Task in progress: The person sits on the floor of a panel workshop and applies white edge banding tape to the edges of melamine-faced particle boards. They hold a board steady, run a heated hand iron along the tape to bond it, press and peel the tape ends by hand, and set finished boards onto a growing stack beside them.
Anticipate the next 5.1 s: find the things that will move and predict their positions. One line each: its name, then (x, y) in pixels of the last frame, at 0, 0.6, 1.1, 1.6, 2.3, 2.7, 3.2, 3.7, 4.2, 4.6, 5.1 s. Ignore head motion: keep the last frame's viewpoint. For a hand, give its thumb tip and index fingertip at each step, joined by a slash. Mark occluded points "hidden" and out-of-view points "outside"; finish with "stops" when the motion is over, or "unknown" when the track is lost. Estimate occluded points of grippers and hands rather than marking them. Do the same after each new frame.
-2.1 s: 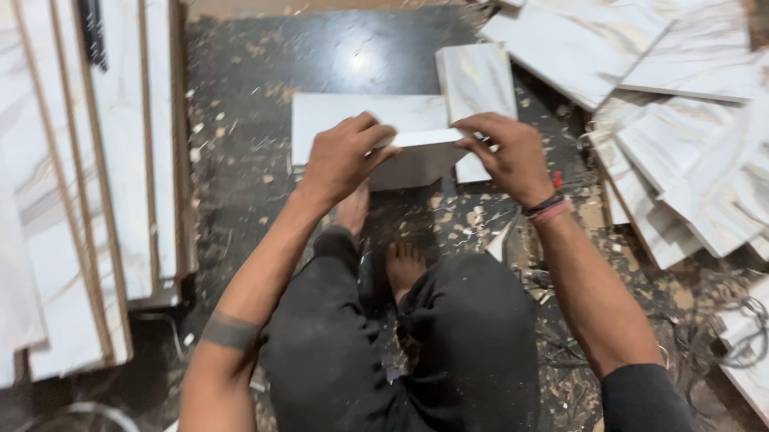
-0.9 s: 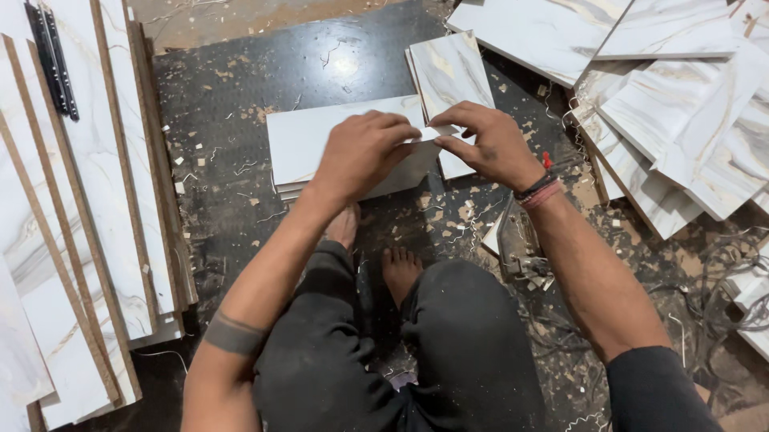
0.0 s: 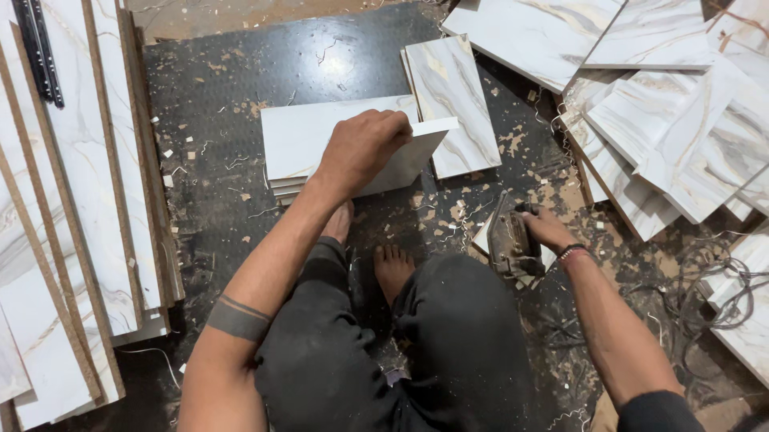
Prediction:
white marble-patterned board: (411, 158) (406, 164) (400, 169) (365, 174) (371, 169) (359, 174) (361, 175) (360, 179) (357, 179) (370, 169) (388, 159)
metal hand iron with black handle: (514, 241) (533, 186) (465, 138) (403, 142) (421, 134) (359, 140) (354, 138) (359, 139) (358, 138) (400, 140) (527, 216)
white edge banding tape: (427, 126) (311, 184) (300, 196) (340, 143) (350, 142) (326, 161) (337, 158) (343, 143) (341, 149) (353, 139) (355, 140)
left hand: (405, 137)/(401, 135) (407, 140)/(403, 137) (404, 137)/(401, 133) (347, 147)/(344, 142) (347, 146)/(344, 137) (329, 132)/(331, 141) (348, 134)/(348, 144) (343, 141)/(347, 129) (346, 149)/(344, 128) (345, 154)/(335, 129) (336, 158)/(336, 144)
right hand: (519, 205)/(524, 210) (549, 134)/(543, 148) (466, 60)/(485, 77) (389, 68)/(416, 67) (418, 58)/(446, 59) (354, 62)/(388, 61) (354, 60)/(385, 55) (355, 60)/(387, 57) (352, 64)/(386, 60) (398, 66)/(429, 62) (534, 195)/(549, 189)

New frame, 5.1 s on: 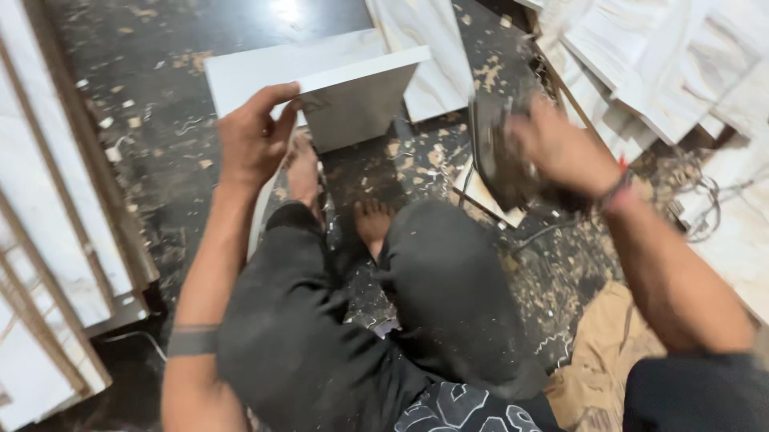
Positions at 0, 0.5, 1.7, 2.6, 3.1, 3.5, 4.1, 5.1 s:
metal hand iron with black handle: (511, 150) (528, 273) (484, 176) stops
white edge banding tape: (315, 82) (302, 98) (316, 89) (325, 85) (394, 55) (318, 80) (333, 74) (336, 81)
right hand: (515, 128)/(530, 120) (524, 239)/(535, 245) outside (382, 14)/(384, 31) (259, 130)/(221, 58) (319, 122)/(283, 46) (451, 17)/(422, 21) (423, 52)/(429, 49)

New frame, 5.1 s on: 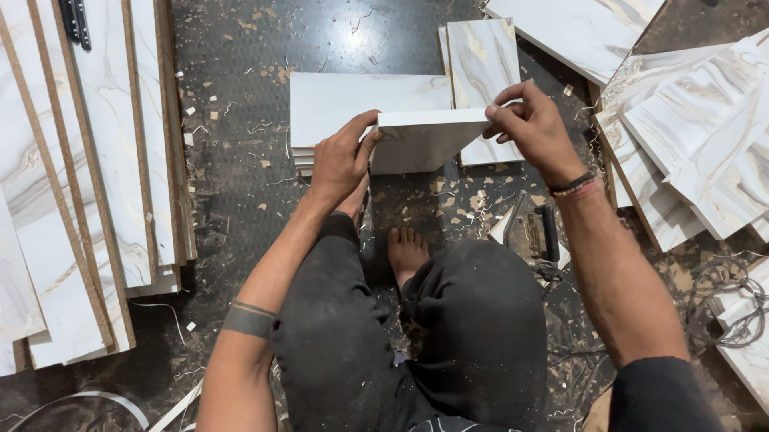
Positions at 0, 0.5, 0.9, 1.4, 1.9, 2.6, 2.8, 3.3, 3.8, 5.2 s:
white marble-patterned board: (425, 140) (427, 140) (424, 140) (447, 143) (446, 152) (424, 163) (418, 152) (451, 174) (406, 171) (425, 169)
white edge banding tape: (408, 118) (406, 119) (401, 119) (462, 128) (433, 132) (392, 145) (396, 146) (421, 169) (385, 164) (421, 164)
left hand: (380, 131)/(377, 113) (380, 132)/(376, 115) (379, 137)/(379, 116) (388, 158)/(390, 148) (416, 148)/(411, 133) (392, 167)/(384, 145) (377, 163)/(369, 161) (362, 166)/(358, 164) (311, 158)/(308, 154) (410, 168)/(409, 163)
right hand: (493, 107)/(499, 106) (521, 81)/(505, 87) (420, 90)/(424, 81) (308, 110)/(317, 77) (437, 101)/(442, 96) (407, 146)/(413, 120) (438, 141)/(446, 115) (539, 180)/(546, 163) (457, 173)/(460, 160) (551, 197)/(550, 200)

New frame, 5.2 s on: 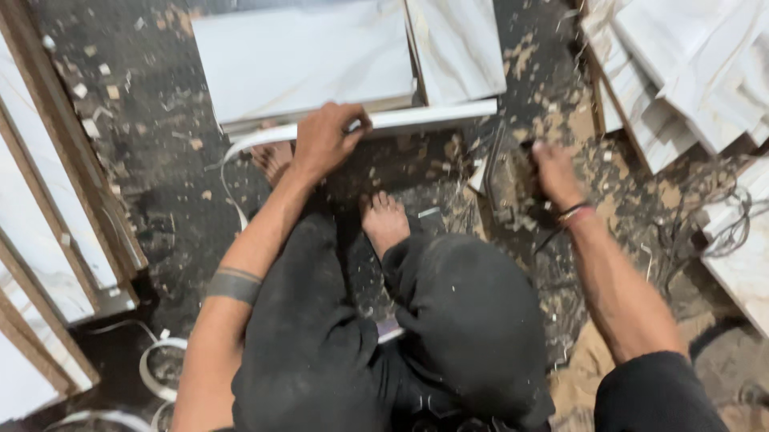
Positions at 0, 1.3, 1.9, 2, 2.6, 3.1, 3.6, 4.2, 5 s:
white marble-patterned board: (384, 127) (383, 130) (384, 129) (376, 129) (371, 130) (370, 132) (351, 130) (377, 126) (384, 122)
metal hand iron with black handle: (514, 180) (450, 110) (457, 108) (419, 110) (332, 129) (502, 106) (369, 123) (287, 141) (288, 142)
white edge banding tape: (379, 121) (364, 122) (367, 123) (357, 123) (299, 131) (350, 125) (318, 127) (286, 126) (296, 121)
left hand: (367, 129)/(364, 122) (341, 131)/(350, 107) (341, 131)/(341, 118) (334, 134)/(332, 122) (285, 135)/(282, 127) (288, 138)/(282, 126) (290, 138)/(281, 121) (285, 127)/(277, 125) (297, 125)/(288, 122)
right hand: (533, 135)/(532, 137) (453, 59)/(467, 67) (463, 56)/(477, 63) (422, 64)/(442, 70) (320, 79)/(340, 92) (524, 49)/(526, 63) (368, 70)/(382, 86) (285, 79)/(307, 93) (288, 79)/(312, 91)

